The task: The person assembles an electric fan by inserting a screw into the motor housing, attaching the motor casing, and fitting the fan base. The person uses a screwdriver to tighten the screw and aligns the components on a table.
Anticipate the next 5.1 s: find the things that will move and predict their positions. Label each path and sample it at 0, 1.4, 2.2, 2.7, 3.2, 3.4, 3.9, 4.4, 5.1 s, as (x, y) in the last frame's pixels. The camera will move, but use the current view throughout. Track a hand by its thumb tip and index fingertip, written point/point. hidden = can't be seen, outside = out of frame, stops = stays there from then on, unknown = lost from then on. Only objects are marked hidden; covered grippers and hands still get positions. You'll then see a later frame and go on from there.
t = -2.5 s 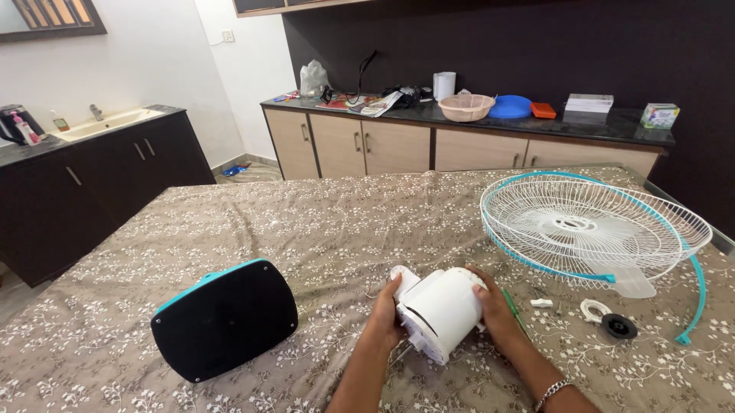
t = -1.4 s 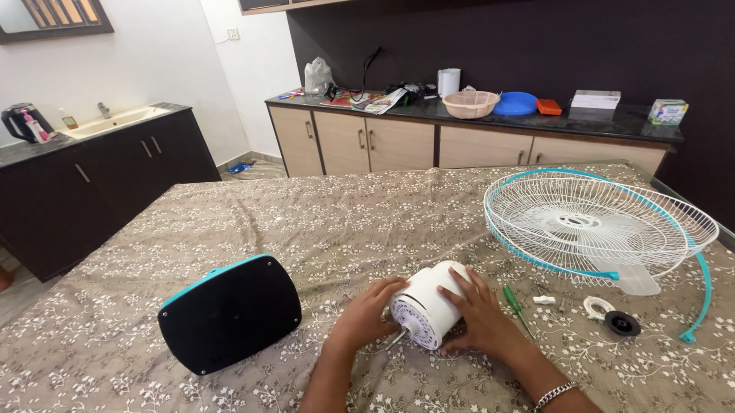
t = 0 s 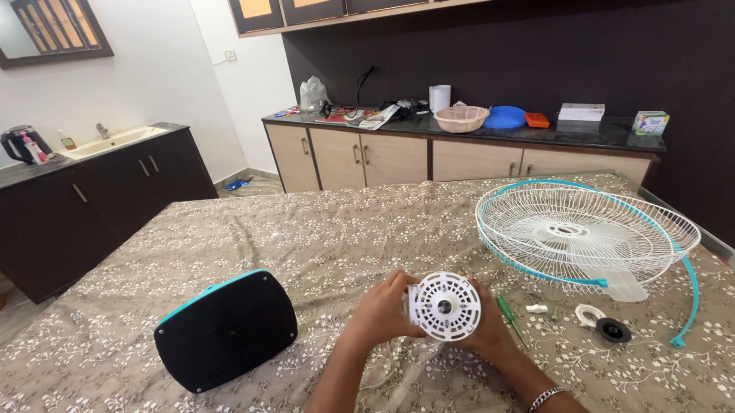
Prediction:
white fan motor housing: (446, 307) (451, 304) (450, 305) (461, 295) (453, 289) (452, 289) (444, 280) (443, 298) (448, 299)
left hand: (428, 342)/(417, 285) (461, 343)/(438, 266) (460, 343)/(438, 271) (464, 347)/(444, 256) (437, 313)/(429, 263) (437, 309)/(428, 263) (431, 295)/(415, 257) (433, 299)/(414, 267) (456, 317)/(435, 252)
right hand: (441, 344)/(467, 277) (445, 332)/(471, 274) (444, 336)/(466, 276) (445, 324)/(481, 274) (451, 321)/(453, 312) (449, 324)/(484, 269) (442, 313)/(479, 254) (438, 327)/(472, 265) (443, 331)/(479, 272)

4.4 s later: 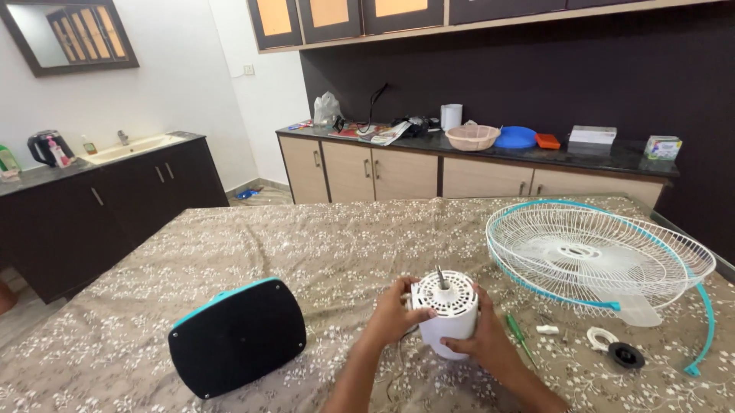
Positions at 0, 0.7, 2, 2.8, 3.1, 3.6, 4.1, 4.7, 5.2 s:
white fan motor housing: (447, 312) (452, 314) (449, 315) (438, 312) (436, 309) (420, 292) (431, 296) (433, 302) (434, 302)
green-handled screwdriver: (517, 332) (517, 332) (517, 332) (512, 327) (510, 325) (509, 307) (467, 327) (447, 295) (446, 298)
left hand: (437, 313)/(419, 280) (461, 332)/(440, 265) (452, 358)/(425, 284) (427, 335)/(404, 298) (424, 332)/(401, 293) (421, 323)/(392, 286) (417, 323)/(403, 290) (421, 327)/(414, 295) (420, 328)/(414, 295)
right hand: (441, 341)/(477, 280) (447, 346)/(484, 288) (453, 347)/(471, 311) (454, 342)/(474, 304) (494, 331)/(515, 318) (501, 313)/(498, 308) (458, 336)/(463, 319) (436, 302)/(441, 293) (435, 308)/(442, 288)

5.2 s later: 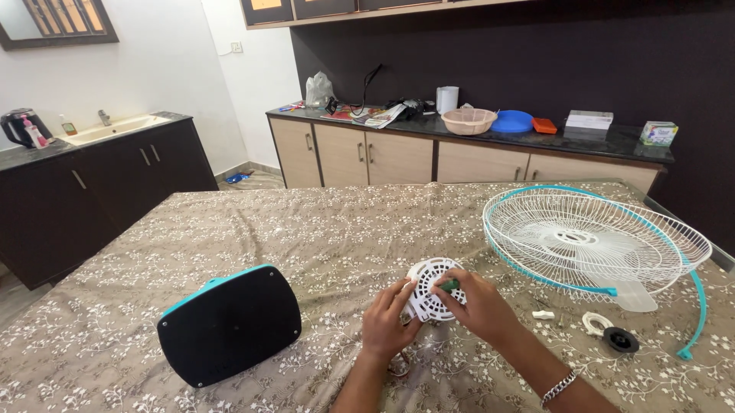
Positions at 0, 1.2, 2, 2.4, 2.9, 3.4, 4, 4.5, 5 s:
green-handled screwdriver: (449, 286) (434, 292) (447, 283) (440, 291) (440, 294) (437, 293) hidden hidden hidden
right hand: (436, 295)/(443, 275) (445, 304)/(429, 284) (442, 293)/(440, 264) (439, 299)/(433, 280) (437, 300)/(429, 285) (436, 303)/(429, 286) (441, 304)/(423, 286) (430, 306)/(418, 291) (433, 309)/(424, 288)

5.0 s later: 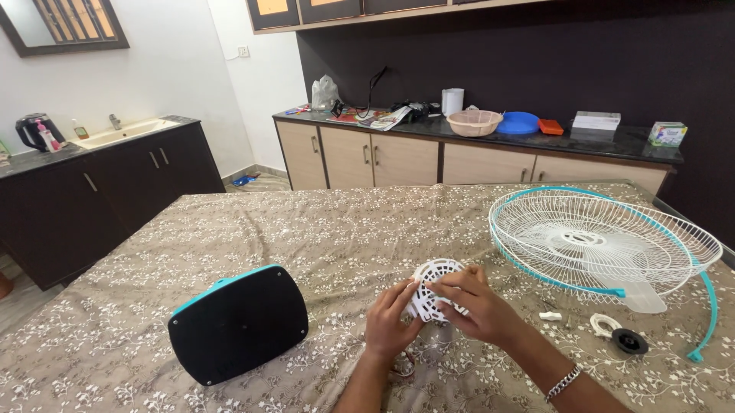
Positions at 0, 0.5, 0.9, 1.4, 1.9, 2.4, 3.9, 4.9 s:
white fan motor housing: (438, 289) (436, 291) (434, 291) (436, 288) (435, 290) (437, 289) (449, 273) (436, 278)
green-handled screwdriver: hidden hidden hidden hidden hidden hidden (512, 293) (495, 311)
left hand: (422, 313)/(417, 282) (419, 313)/(417, 281) (414, 313)/(414, 279) (408, 312)/(409, 281) (411, 314)/(412, 282) (412, 313)/(412, 283) (431, 297)/(423, 261) (422, 302)/(410, 267)
right hand: (439, 310)/(430, 289) (433, 309)/(423, 290) (433, 313)/(421, 299) (414, 322)/(394, 308) (419, 322)/(409, 304) (425, 327)/(410, 312) (510, 315)/(502, 291) (495, 317)/(496, 310)

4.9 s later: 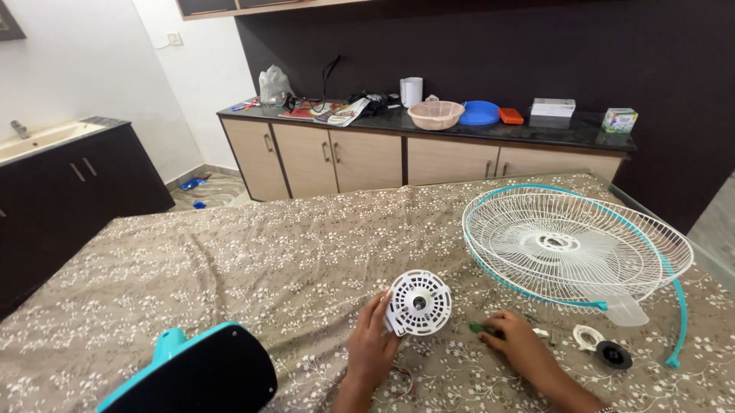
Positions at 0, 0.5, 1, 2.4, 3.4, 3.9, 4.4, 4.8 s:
white fan motor housing: (418, 303) (439, 314) (442, 319) (441, 321) (437, 312) stops
green-handled screwdriver: (481, 328) (496, 311) (506, 338) stops
teal fan base with black underside: (197, 376) (197, 376) (197, 376) (197, 376) (197, 376) (197, 376) (197, 385) (318, 304)
left hand: (405, 330)/(388, 294) (408, 336)/(409, 302) (411, 341)/(409, 306) (390, 352)/(368, 300) (421, 355)/(408, 342) (311, 305)/(284, 281) (246, 370)/(233, 326) (309, 334)/(315, 328)
right hand: (482, 334)/(481, 324) (487, 320)/(481, 309) (495, 341)/(491, 333) (462, 376)/(458, 370) (477, 331)/(469, 323) (473, 334)/(467, 322) (471, 335)/(467, 323) (471, 335)/(470, 317)

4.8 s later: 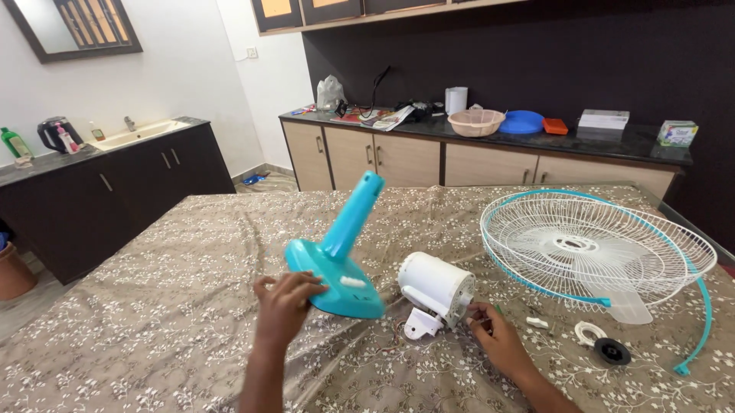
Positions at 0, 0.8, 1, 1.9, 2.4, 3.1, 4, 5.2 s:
white fan motor housing: (436, 289) (436, 292) (437, 290) (422, 260) (406, 269) (434, 285) (415, 249) (392, 277)
teal fan base with black underside: (334, 275) (337, 313) (339, 313) (443, 293) (488, 279) (563, 254) (540, 259) (496, 276)
left hand: (320, 292)/(325, 286) (314, 312)/(328, 300) (323, 335)/(338, 304) (389, 300)/(382, 282) (446, 330)/(439, 279) (445, 330)/(479, 275) (434, 276)/(389, 232) (392, 317)/(358, 262)
right hand: (469, 320)/(473, 306) (469, 318)/(479, 304) (470, 318)/(479, 305) (461, 346)/(477, 309) (507, 311)/(513, 300) (585, 301)/(554, 294) (569, 300)/(544, 290) (533, 308)/(527, 293)

